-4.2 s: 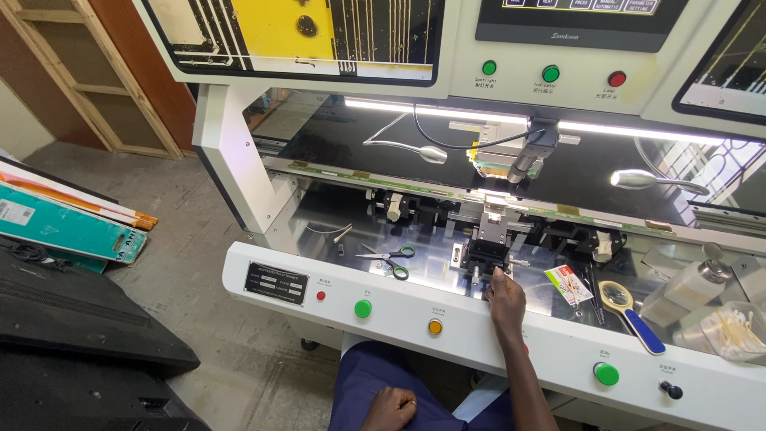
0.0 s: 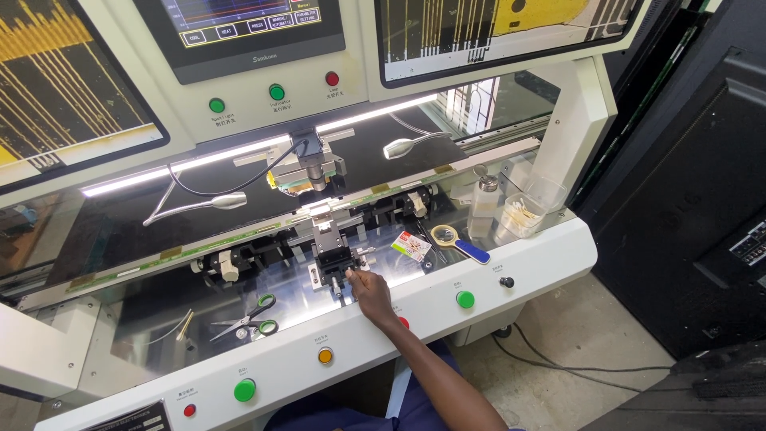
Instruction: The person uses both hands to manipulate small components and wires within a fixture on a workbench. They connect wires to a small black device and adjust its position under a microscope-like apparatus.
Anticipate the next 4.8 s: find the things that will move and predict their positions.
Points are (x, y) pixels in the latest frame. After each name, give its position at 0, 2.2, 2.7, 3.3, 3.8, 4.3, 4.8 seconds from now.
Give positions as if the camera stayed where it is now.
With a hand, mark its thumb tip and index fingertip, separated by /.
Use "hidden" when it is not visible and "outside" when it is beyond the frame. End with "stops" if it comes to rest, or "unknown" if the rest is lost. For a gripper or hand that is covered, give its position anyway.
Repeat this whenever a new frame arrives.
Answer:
black adjustment knob: (352, 272) (350, 270) (348, 268) (342, 270) (342, 271) (331, 277) (331, 276)
right hand: (349, 268)/(353, 295) (346, 269)/(350, 295) (345, 266)/(354, 289) (341, 270)/(340, 293) (342, 272)/(344, 293) (330, 276)/(342, 299) (331, 275)/(342, 297)

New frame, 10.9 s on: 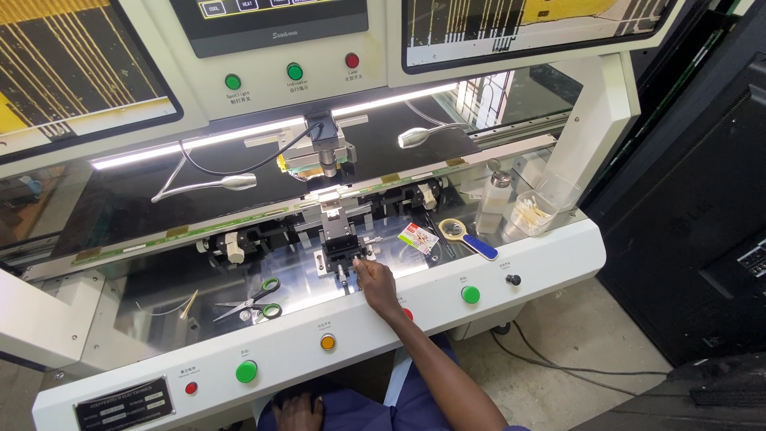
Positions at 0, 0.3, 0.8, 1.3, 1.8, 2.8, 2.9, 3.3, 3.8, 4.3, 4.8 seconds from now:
left hand: (322, 395)/(310, 390) (322, 395)/(308, 392) (345, 357)/(347, 380) (343, 271)/(350, 289) (347, 269)/(353, 289) (344, 270)/(352, 288) (345, 270)/(352, 289) (345, 274)/(348, 289) (342, 275)/(343, 292) stops

